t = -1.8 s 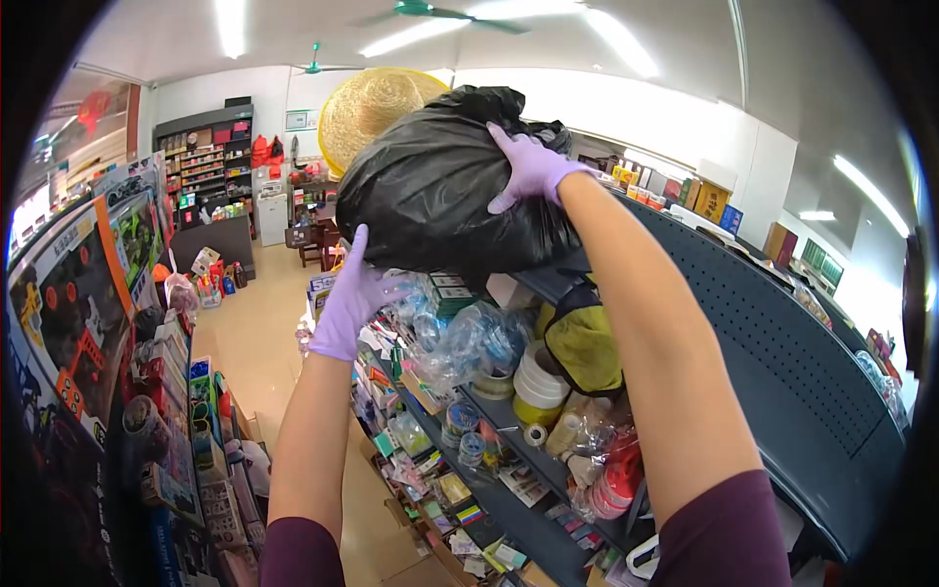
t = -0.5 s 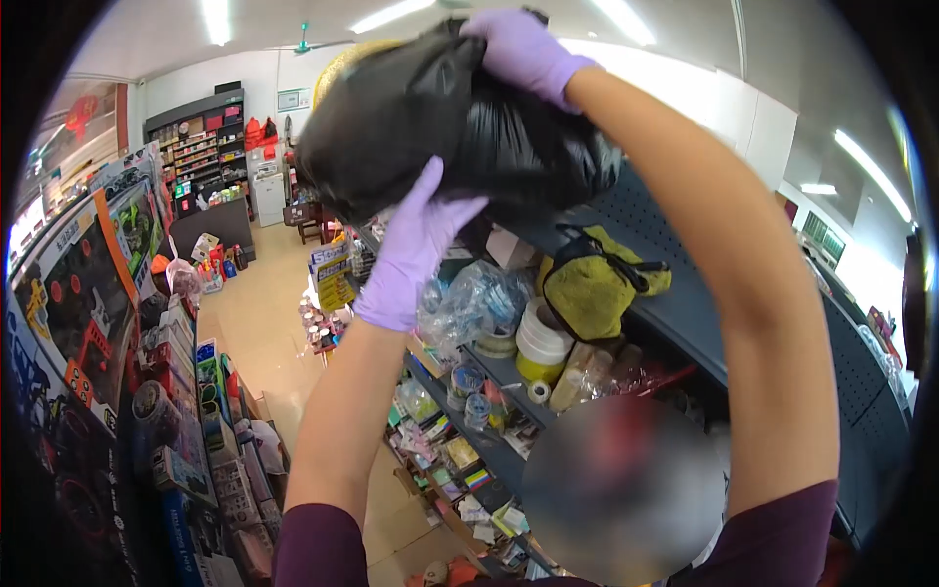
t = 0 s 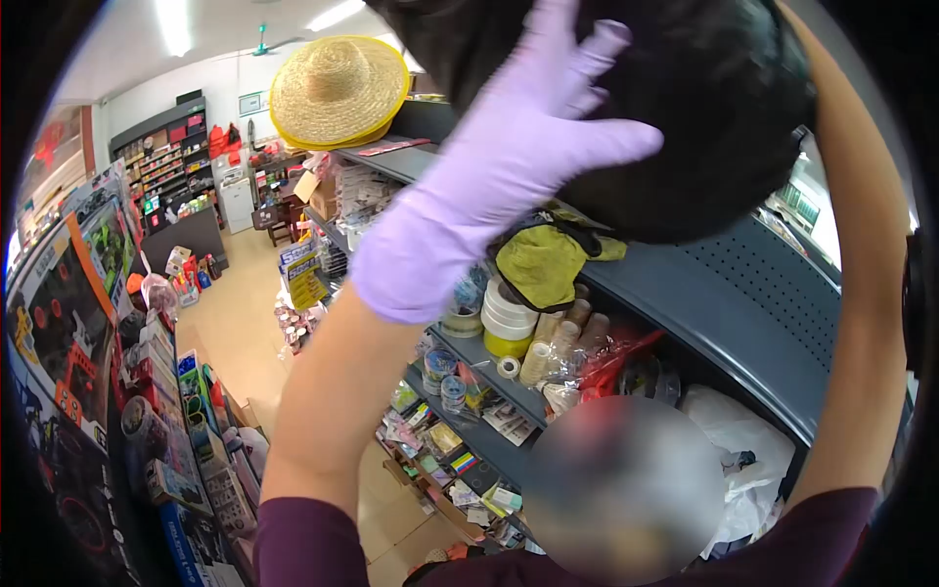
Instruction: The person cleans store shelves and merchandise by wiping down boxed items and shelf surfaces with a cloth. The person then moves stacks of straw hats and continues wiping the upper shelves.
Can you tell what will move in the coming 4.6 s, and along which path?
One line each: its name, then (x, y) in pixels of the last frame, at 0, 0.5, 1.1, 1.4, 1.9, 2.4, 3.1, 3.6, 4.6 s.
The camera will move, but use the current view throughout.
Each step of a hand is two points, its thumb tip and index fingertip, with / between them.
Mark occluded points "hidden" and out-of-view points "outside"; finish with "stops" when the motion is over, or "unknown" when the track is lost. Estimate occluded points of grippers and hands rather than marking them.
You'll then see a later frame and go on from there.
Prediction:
full black plastic bag: (572, 129) (733, 183) (742, 207) (741, 215) (713, 190) (738, 216) (853, 383) (816, 361) (816, 361)
yellow-green and black cloth: (546, 260) (546, 260) (546, 260) (546, 260) (546, 260) (546, 260) (546, 260) (535, 243) (474, 182)

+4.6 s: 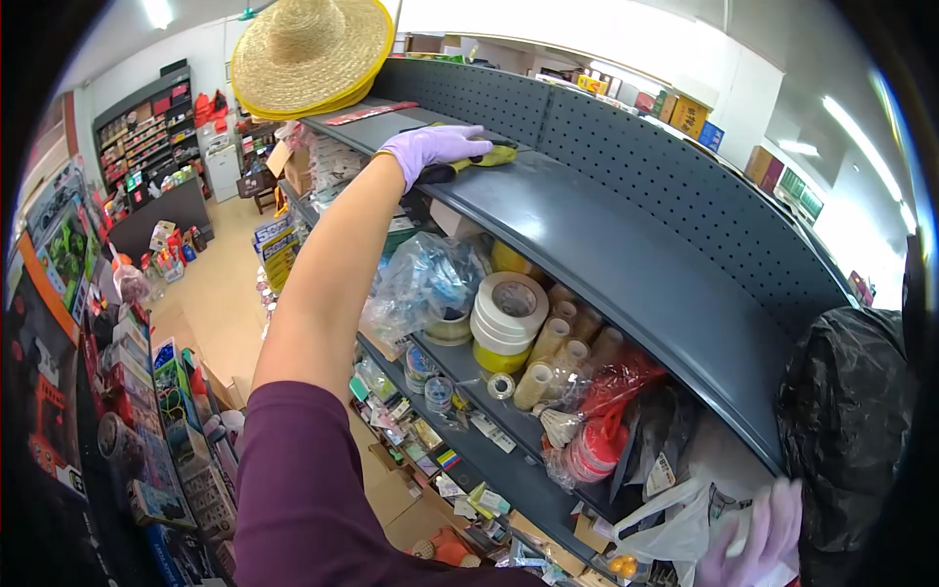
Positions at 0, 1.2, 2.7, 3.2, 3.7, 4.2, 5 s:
yellow-green and black cloth: (467, 158) (440, 156) (440, 156) (454, 147) (622, 200) (492, 134) (425, 123)
long flat red packet: (370, 113) (359, 111) (430, 232) (407, 232) stops
left hand: (484, 142)/(478, 128) (342, 117)/(325, 121) (411, 219)/(405, 221) (468, 135)/(454, 126) (629, 207)/(636, 199) (493, 141)/(496, 131) (402, 195)/(409, 174)
right hand: (750, 507)/(772, 484) (707, 407)/(732, 361) (702, 418)/(742, 371) (703, 416)/(741, 372) (727, 401)/(738, 375) (726, 400)/(739, 374) (702, 416)/(739, 370)

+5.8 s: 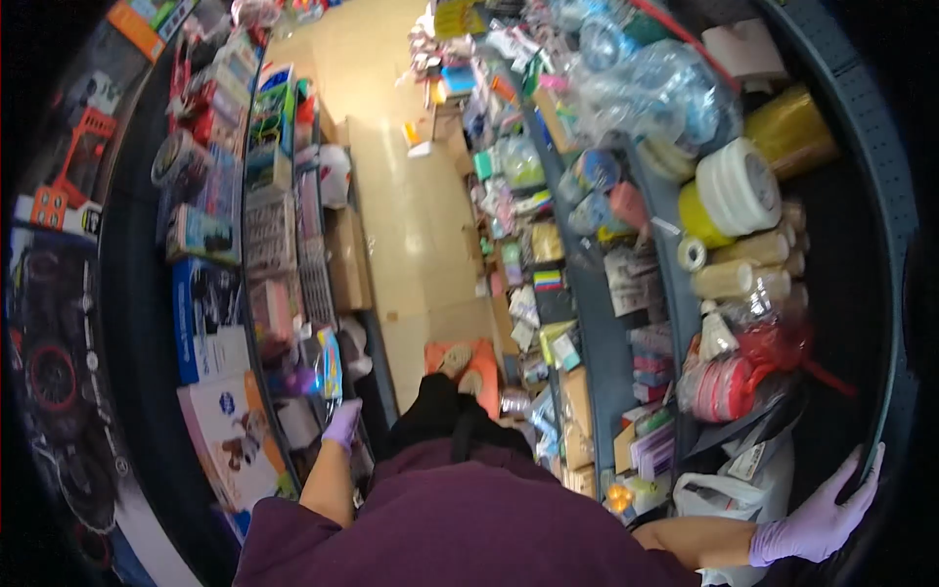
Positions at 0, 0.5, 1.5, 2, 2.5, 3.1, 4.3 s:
orange plastic stool: (462, 370) (462, 370) (462, 370) (462, 370) (462, 370) (462, 370) (439, 270)
left hand: (359, 401)/(358, 410) (355, 437)/(356, 440) (414, 379)/(410, 376) (418, 373)/(415, 367) (427, 394)/(426, 387) (420, 408)/(419, 403) (375, 427)/(372, 427)
right hand: (865, 452)/(885, 446) (616, 351)/(628, 331) (506, 351)/(509, 341) (505, 403)/(505, 399) (492, 507)/(494, 503) (493, 441)/(496, 438) (454, 292)/(458, 289)

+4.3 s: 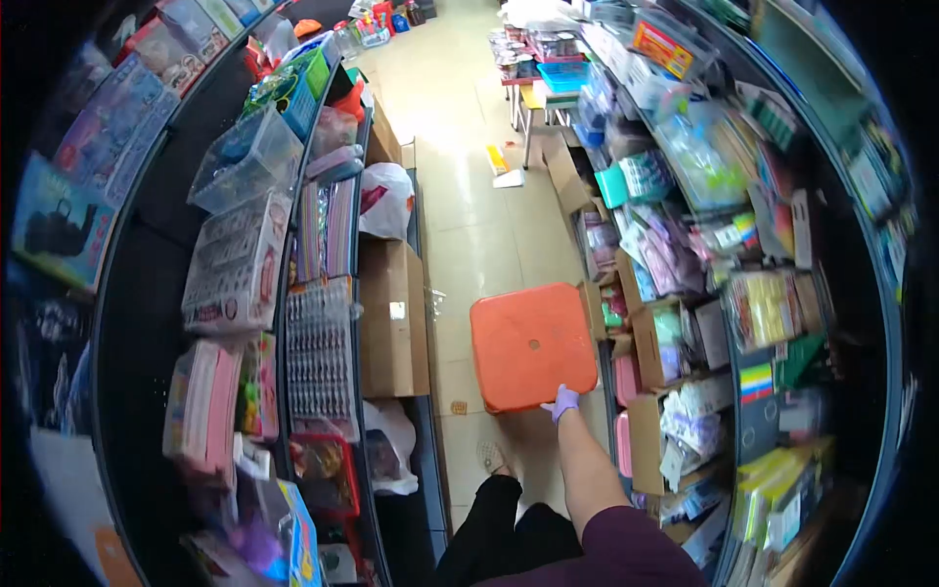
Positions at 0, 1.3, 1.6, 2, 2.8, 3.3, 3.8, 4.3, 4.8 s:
orange plastic stool: (533, 346) (510, 199) (510, 199) (510, 199) (510, 199) (510, 199) (510, 199) hidden hidden
left hand: (407, 583)/(403, 581) (404, 258)/(401, 262) (409, 210)/(408, 214) (393, 175)/(391, 178) outside unknown
right hand: (557, 383)/(562, 378) (525, 198)/(526, 207) (553, 189)/(561, 198) (501, 41)/(503, 36) (469, 35)/(474, 37) unknown

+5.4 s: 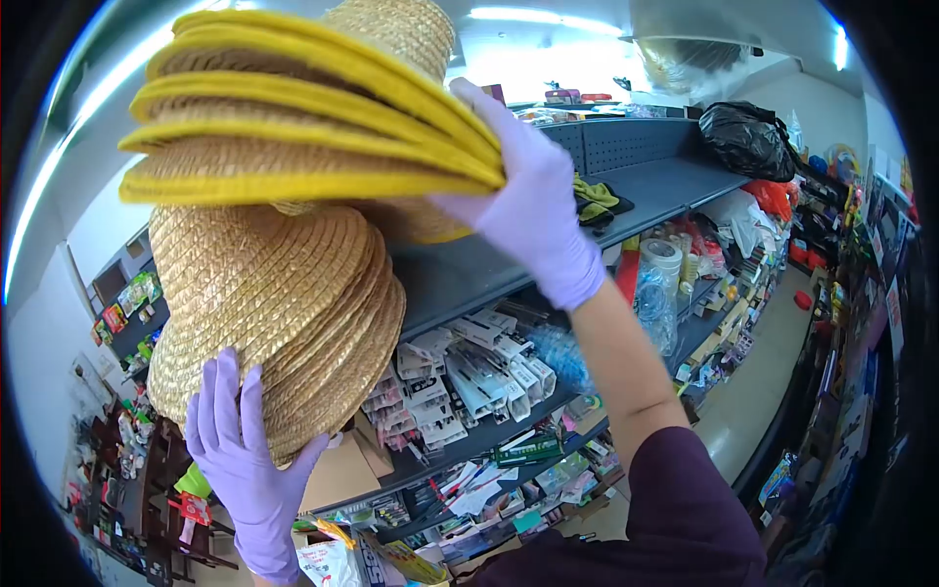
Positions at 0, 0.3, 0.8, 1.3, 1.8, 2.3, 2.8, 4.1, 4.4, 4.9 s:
yellow-green and black cloth: (594, 201) (594, 201) (594, 201) (594, 201) (594, 201) (594, 201) (584, 197) (557, 153) (433, 142) (466, 165)
stack of yellow-rimmed straw hats: (330, 117) (341, 111) (518, 76) (674, 59) (664, 117) (668, 124) stops
stack of plain straw hats: (271, 316) (267, 310) (275, 305) (277, 305) (277, 303) (274, 308) (278, 312) (276, 299) (283, 287) (270, 327)
left hand: (311, 441)/(247, 368) (308, 438)/(226, 349) (298, 455)/(264, 332) (311, 428)/(275, 325) (310, 425)/(276, 325) (306, 426)/(265, 334) (297, 427)/(261, 336) (325, 406)/(244, 339) (327, 401)/(247, 336) (195, 445)/(150, 408)
right hand: (429, 184)/(467, 89) (449, 85)/(479, 61) (639, 120)/(637, 116) (697, 71)/(722, 65) (660, 150)/(660, 120) (659, 172)/(661, 135) (581, 187)/(580, 175) (542, 120)/(548, 120) (436, 158)/(431, 151) (474, 148)/(477, 141)

